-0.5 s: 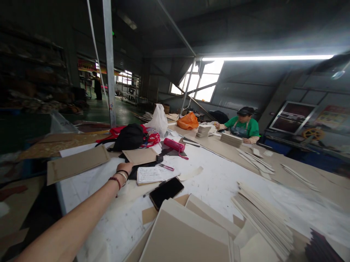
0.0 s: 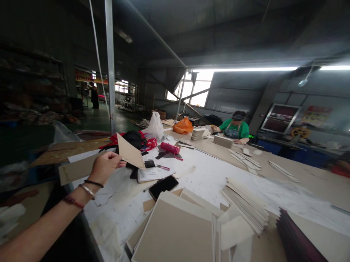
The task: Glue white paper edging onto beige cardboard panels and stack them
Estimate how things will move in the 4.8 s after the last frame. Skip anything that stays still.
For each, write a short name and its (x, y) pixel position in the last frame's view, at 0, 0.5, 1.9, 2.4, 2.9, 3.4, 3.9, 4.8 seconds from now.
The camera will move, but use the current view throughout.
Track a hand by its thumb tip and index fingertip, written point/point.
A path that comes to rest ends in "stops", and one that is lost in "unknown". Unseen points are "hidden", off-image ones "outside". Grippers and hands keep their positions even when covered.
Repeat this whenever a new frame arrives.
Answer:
beige cardboard sheet: (130, 152) (200, 245) hidden hidden hidden hidden outside hidden
left hand: (123, 153)/(123, 155) (169, 238)/(154, 226) unknown

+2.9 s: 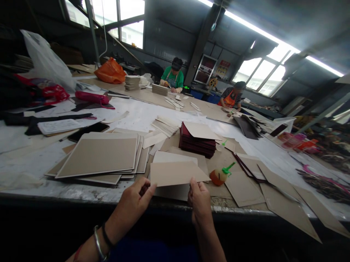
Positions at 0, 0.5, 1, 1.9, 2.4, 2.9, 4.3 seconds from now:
left hand: (157, 185)/(152, 192) (158, 196)/(156, 184) (158, 197)/(159, 191) (157, 199)/(159, 193) (155, 200)/(160, 190) (155, 177)/(151, 181) (151, 183)/(146, 187)
right hand: (191, 177)/(194, 191) (196, 191)/(194, 199) (207, 198)/(202, 194) (208, 186)/(207, 188) (209, 182)/(211, 193) (202, 185)/(205, 197) (198, 193)/(199, 202)

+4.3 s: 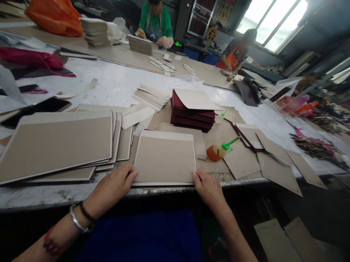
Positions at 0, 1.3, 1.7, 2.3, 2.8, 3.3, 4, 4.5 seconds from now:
left hand: (136, 172)/(131, 178) (135, 172)/(130, 179) (135, 173)/(130, 179) (138, 174)/(130, 180) (138, 173)/(132, 179) (136, 173)/(130, 180) (137, 178)/(140, 168) (136, 179)/(142, 166)

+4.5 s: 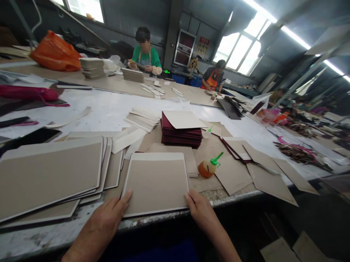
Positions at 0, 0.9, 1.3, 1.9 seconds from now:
beige cardboard sheet: (156, 186) (157, 184) (57, 180) (57, 180)
left hand: (125, 208)/(132, 192) (135, 214)/(141, 194) unknown

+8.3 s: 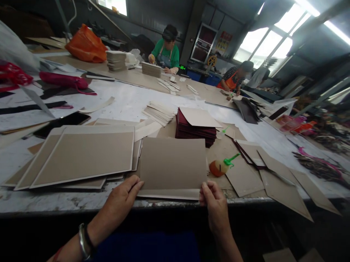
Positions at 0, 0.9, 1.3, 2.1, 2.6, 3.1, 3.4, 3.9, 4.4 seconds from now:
beige cardboard sheet: (172, 165) (170, 173) stops
right hand: (203, 184)/(201, 191) (197, 188)/(202, 198) stops

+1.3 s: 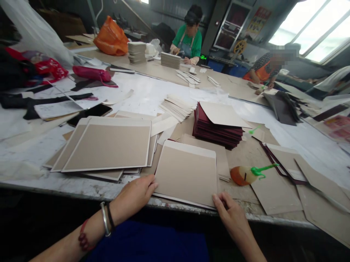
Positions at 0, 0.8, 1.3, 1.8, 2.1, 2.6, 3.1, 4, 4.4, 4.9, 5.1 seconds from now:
left hand: (156, 183)/(153, 190) (158, 184)/(153, 190) (157, 184)/(153, 190) (157, 184)/(152, 190) (159, 184)/(153, 190) (159, 185)/(153, 191) (158, 184)/(153, 190) (157, 184)/(153, 191) (157, 184)/(152, 191) (157, 186)/(176, 180) (158, 191)/(179, 186)

